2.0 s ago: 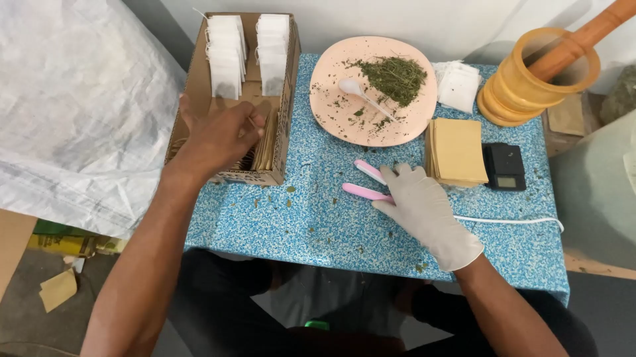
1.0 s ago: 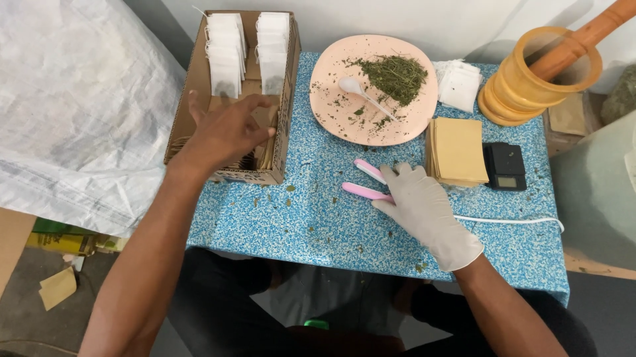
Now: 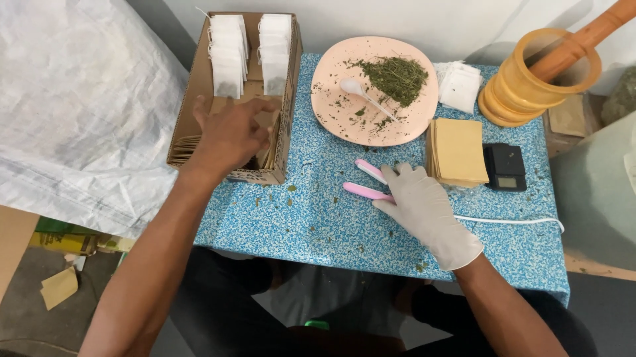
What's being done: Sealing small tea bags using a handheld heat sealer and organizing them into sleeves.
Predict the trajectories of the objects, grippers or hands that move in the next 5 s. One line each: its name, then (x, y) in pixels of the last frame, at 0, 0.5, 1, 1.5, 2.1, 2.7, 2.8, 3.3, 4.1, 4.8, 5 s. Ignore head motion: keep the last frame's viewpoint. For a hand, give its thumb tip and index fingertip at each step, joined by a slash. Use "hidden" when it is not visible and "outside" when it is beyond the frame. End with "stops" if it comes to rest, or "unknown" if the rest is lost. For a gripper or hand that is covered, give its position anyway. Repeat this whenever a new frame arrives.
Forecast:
white filled tea bag: (228, 78) (228, 78) (228, 78) (228, 78) (228, 78) (231, 71) (231, 72) (232, 71) (292, 83) (378, 147) (378, 154)
left hand: (266, 131)/(273, 112) (260, 122)/(262, 108) (234, 104)/(241, 84) (207, 97)/(209, 92) (213, 83)/(209, 89) (238, 92)/(222, 85) (225, 92)/(220, 90) (211, 87)/(212, 92) (291, 118)/(289, 112) (364, 177)/(358, 173) (373, 187)/(356, 187)
right hand: (376, 201)/(384, 169) (377, 201)/(384, 169) (376, 200)/(383, 168) (374, 201)/(383, 166) (371, 200)/(382, 164) (372, 200)/(381, 164) (372, 200)/(382, 164) (372, 200)/(383, 164) (374, 167)/(383, 151) (372, 166)/(370, 153) (388, 156)/(380, 152)

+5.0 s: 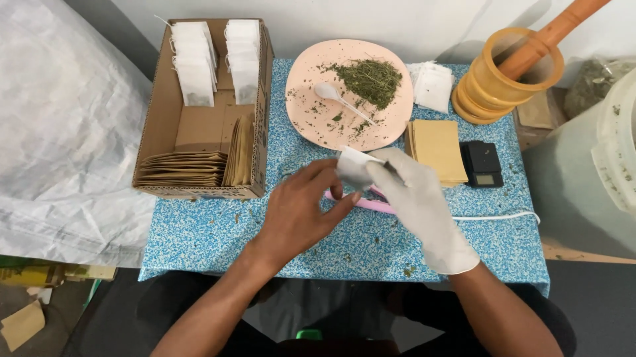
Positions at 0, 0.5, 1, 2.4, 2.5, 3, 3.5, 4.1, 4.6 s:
pink handheld heat sealer: (370, 203) (370, 203) (370, 203) (400, 184) (402, 184) (381, 190) (381, 189) (382, 187) (373, 195)
white filled tea bag: (356, 169) (348, 182) (347, 189) (335, 181) (340, 183) (350, 194) (353, 195) (356, 196) (354, 201)
left hand: (354, 197)/(337, 198) (343, 200)/(338, 163) (342, 198)/(341, 151) (327, 193)/(317, 145) (330, 196)/(322, 149) (345, 208)/(343, 168) (349, 208)/(348, 169) (348, 210)/(346, 166) (344, 210)/(325, 142)
right hand: (367, 164)/(358, 160) (365, 167)/(356, 168) (357, 174)/(349, 171) (405, 203)/(391, 171) (401, 209)/(388, 169) (382, 209)/(379, 198) (373, 207)/(388, 207) (374, 203)/(384, 202) (369, 211)/(368, 201)

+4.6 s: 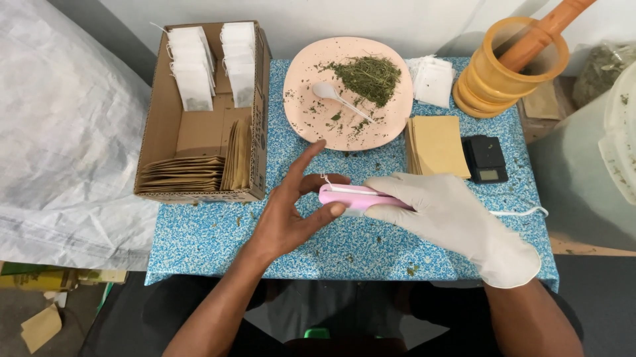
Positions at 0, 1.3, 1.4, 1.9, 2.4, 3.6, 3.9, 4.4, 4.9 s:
pink handheld heat sealer: (364, 197) (360, 201) (360, 200) (359, 199) (358, 198) (359, 200) (357, 198) (355, 186) (355, 186)
left hand: (342, 210)/(322, 142) (341, 205)/(345, 202) (339, 204)/(345, 200) (338, 200)/(338, 210) (337, 200)/(340, 206) (340, 207)/(344, 196) (337, 205)/(344, 195) (338, 202)/(342, 178) (334, 197)/(342, 185)
right hand: (368, 210)/(368, 200) (363, 213)/(363, 202) (367, 212)/(357, 182) (367, 211)/(353, 201) (364, 210)/(356, 208) (358, 219)/(341, 162) (360, 210)/(356, 198) (357, 197)/(361, 192) (360, 202)/(363, 195)

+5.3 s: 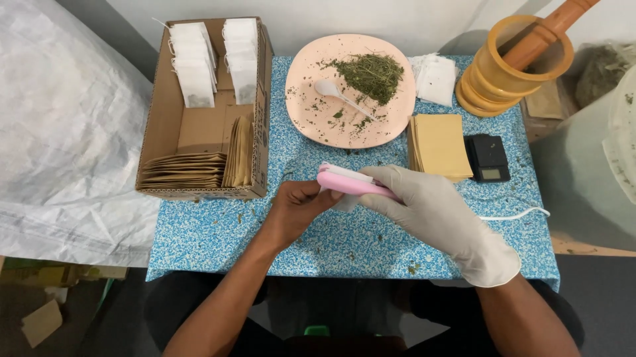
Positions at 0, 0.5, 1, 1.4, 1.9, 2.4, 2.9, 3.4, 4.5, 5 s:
pink handheld heat sealer: (357, 183) (357, 185) (356, 180) (353, 178) (359, 171) stops
white filled tea bag: (344, 197) (343, 195) (341, 191) (340, 188) (346, 181) stops
left hand: (337, 196)/(345, 186) (340, 200)/(347, 180) (332, 187)/(339, 167) (339, 188)/(339, 165) (345, 179)/(344, 159) (341, 178)/(342, 160) (341, 179)/(345, 150) (341, 180)/(346, 150) (341, 177)/(350, 171) (339, 178)/(346, 170)
right hand: (362, 199)/(348, 181) (361, 200)/(354, 181) (362, 196)/(354, 178) (357, 193)/(352, 170) (362, 184)/(356, 159) stops

